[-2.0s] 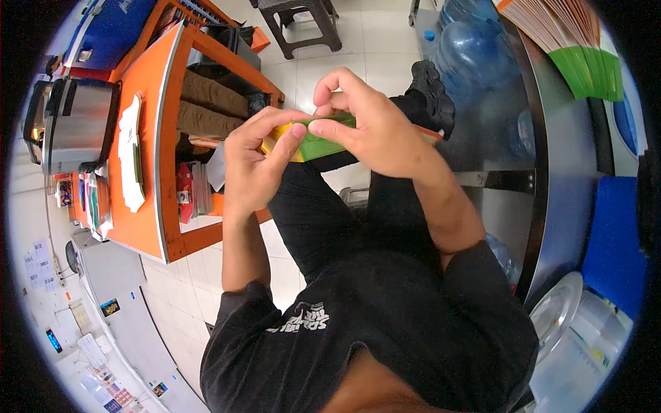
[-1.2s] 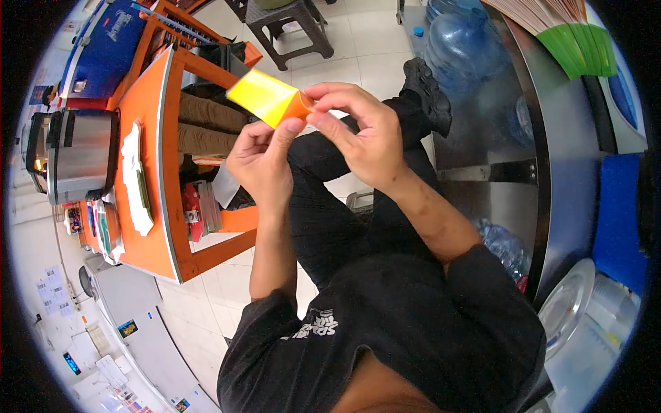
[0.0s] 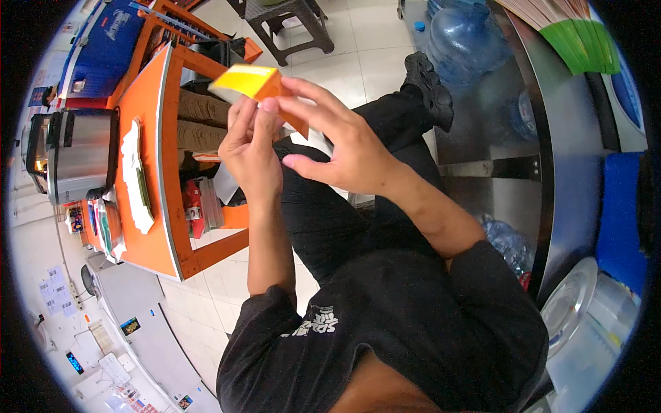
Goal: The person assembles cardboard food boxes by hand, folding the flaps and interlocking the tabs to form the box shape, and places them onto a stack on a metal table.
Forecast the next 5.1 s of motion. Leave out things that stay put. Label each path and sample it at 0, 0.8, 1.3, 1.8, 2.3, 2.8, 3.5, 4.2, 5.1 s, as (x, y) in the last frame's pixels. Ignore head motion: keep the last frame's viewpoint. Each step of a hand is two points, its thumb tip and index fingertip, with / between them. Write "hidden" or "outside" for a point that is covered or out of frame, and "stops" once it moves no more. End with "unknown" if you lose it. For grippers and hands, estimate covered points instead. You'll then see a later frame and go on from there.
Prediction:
orange, green and white cardboard food box: (260, 93) (293, 88) (302, 119) (273, 96) (278, 149) (280, 129) (264, 146) (261, 142) (327, 109)
left hand: (273, 99)/(271, 90) (300, 102)/(298, 94) (307, 107)/(302, 90) (278, 102)/(281, 90) (252, 122)/(278, 93) (306, 107)/(301, 91) (293, 112)/(293, 99) (294, 115)/(290, 98) (327, 133)/(326, 115)
right hand: (293, 156)/(284, 114) (333, 89)/(332, 83) (320, 95)/(320, 87) (339, 116)/(313, 80) (326, 138)/(313, 74) (327, 113)/(334, 83) (322, 94)/(322, 89) (315, 108)/(316, 98) (339, 104)/(339, 91)

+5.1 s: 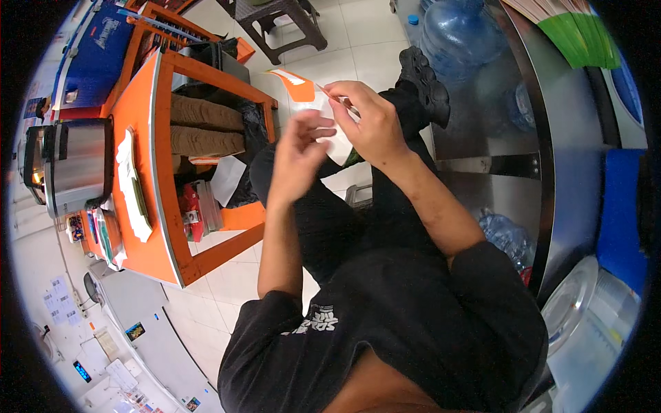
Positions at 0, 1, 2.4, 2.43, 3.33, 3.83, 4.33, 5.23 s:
orange, green and white cardboard food box: (320, 112) (309, 119) (345, 152) (347, 152) (322, 134) (321, 96) (333, 98) (319, 103)
left hand: (321, 136)/(319, 116) (311, 112)/(306, 107) (316, 190)/(325, 161) (326, 160)/(324, 136) (305, 131)/(294, 132) (294, 122)/(286, 124) (313, 120)/(322, 119) (310, 129)/(316, 124)
right hand: (332, 106)/(332, 92) (321, 105)/(321, 94) (331, 98)/(328, 90) (326, 107)/(323, 99) (328, 107)/(317, 101) (322, 131)/(323, 123) (349, 112)/(347, 106) (345, 114)/(342, 108)

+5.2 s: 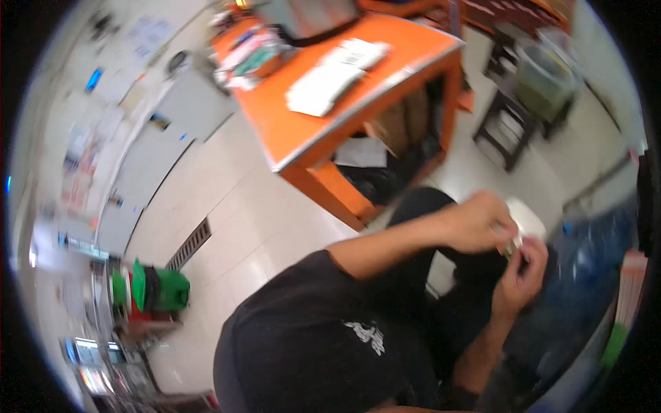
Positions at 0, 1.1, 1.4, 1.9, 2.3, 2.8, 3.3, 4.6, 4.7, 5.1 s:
orange, green and white cardboard food box: (522, 227) (510, 220) (513, 223) (502, 227) (485, 225) (467, 237) (458, 237) (507, 225) (548, 189) (634, 178)
left hand: (509, 235)/(508, 234) (501, 228)/(498, 223) (502, 231)/(502, 231) (493, 236)/(489, 238) (482, 248)/(478, 252) (497, 221)/(501, 205) (482, 182)/(488, 189) (557, 150)/(563, 167) (584, 102)/(592, 123) unknown
right hand: (520, 246)/(524, 243) (501, 247)/(510, 246) (503, 254)/(510, 253) (490, 261)/(495, 256) (488, 260)/(490, 255) (488, 237)/(497, 235) (528, 214)/(519, 214) (593, 257)/(572, 222) (601, 270)/(576, 226) unknown

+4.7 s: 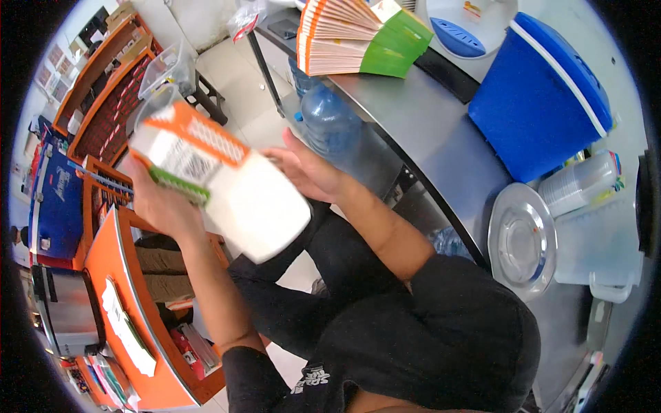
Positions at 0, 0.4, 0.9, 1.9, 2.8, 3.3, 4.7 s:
orange, green and white cardboard food box: (222, 176) (234, 56) outside (365, 35) (371, 9) hidden hidden
orange, green and white cardboard food box: (127, 328) (127, 328) (127, 328) (127, 328) (127, 323) (118, 330) (233, 263)
left hand: (126, 161)/(150, 142) outside outside (334, 46)/(327, 44) (140, 335)/(141, 335) (114, 357)/(114, 357) (217, 271)/(208, 269)
right hand: (283, 126)/(245, 156) (293, 92)/(269, 27) (426, 22)/outside (354, 22)/(348, 14) (383, 3)/(385, 4) outside (231, 261)/(222, 251)

